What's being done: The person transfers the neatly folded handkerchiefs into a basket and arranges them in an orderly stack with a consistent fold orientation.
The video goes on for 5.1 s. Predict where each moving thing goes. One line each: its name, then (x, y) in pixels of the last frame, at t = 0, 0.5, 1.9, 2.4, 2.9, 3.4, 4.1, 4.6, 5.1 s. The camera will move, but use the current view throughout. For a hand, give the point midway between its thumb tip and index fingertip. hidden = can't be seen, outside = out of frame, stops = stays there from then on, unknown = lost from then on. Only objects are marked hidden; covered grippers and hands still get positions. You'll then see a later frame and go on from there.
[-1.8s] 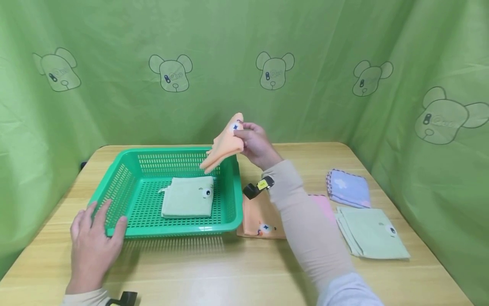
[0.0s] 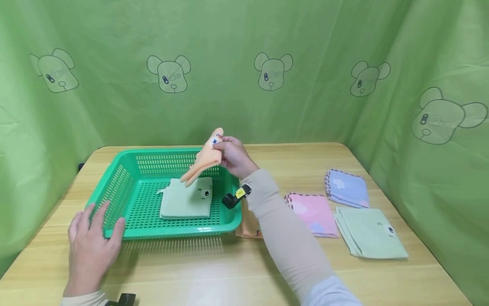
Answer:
orange bear handkerchief: (206, 157) (202, 159) (185, 172) (178, 177) (175, 181) (177, 185) (182, 191) (185, 192) (187, 193)
right hand: (226, 142) (222, 146) (204, 159) (199, 165) (197, 168) (197, 174) (205, 181) (215, 182) unknown

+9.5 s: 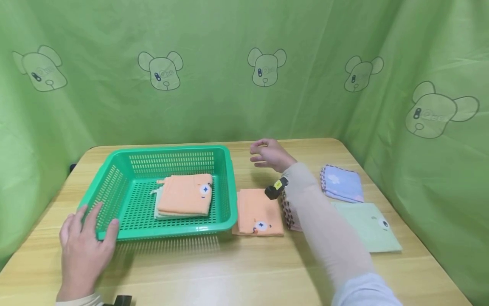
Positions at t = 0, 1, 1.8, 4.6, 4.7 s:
right hand: (263, 148) (300, 157) (324, 159) (367, 190) (367, 190)

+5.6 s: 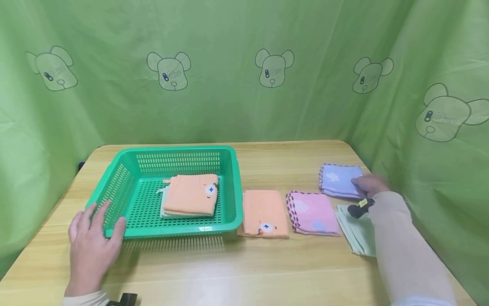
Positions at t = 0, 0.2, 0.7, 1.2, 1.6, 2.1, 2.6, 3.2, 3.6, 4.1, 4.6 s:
blue flower handkerchief: (341, 181) (339, 179) (335, 175) (331, 170) (328, 167) (321, 163) (316, 158) (307, 153) (301, 152) (291, 148) (279, 144)
right hand: (365, 183) (363, 181) (358, 172) unknown

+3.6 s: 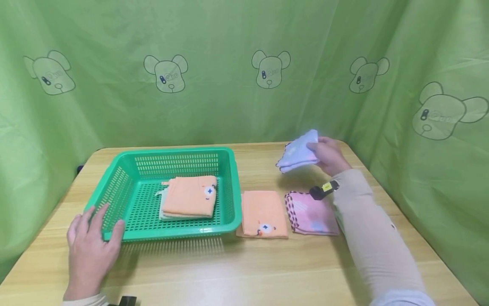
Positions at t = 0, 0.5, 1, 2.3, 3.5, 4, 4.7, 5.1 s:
blue flower handkerchief: (299, 152) (289, 148) (277, 145) (246, 143) (214, 153) (205, 157) (186, 170) (182, 177)
right hand: (320, 142) (310, 137) (299, 134) (267, 130) (236, 139) (227, 143) (209, 155) (205, 164)

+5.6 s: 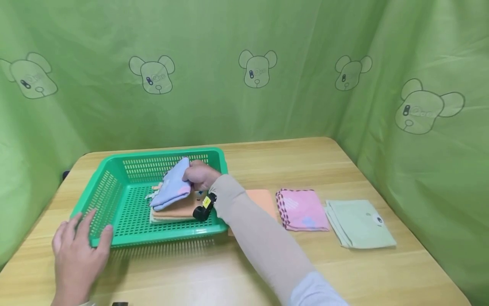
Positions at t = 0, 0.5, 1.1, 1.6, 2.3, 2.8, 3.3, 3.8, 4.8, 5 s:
blue flower handkerchief: (173, 186) (175, 191) (178, 191) stops
right hand: (194, 175) (204, 179) (209, 174) (212, 171) (212, 167) (214, 161) (228, 152) (256, 148) (301, 159) (308, 163)

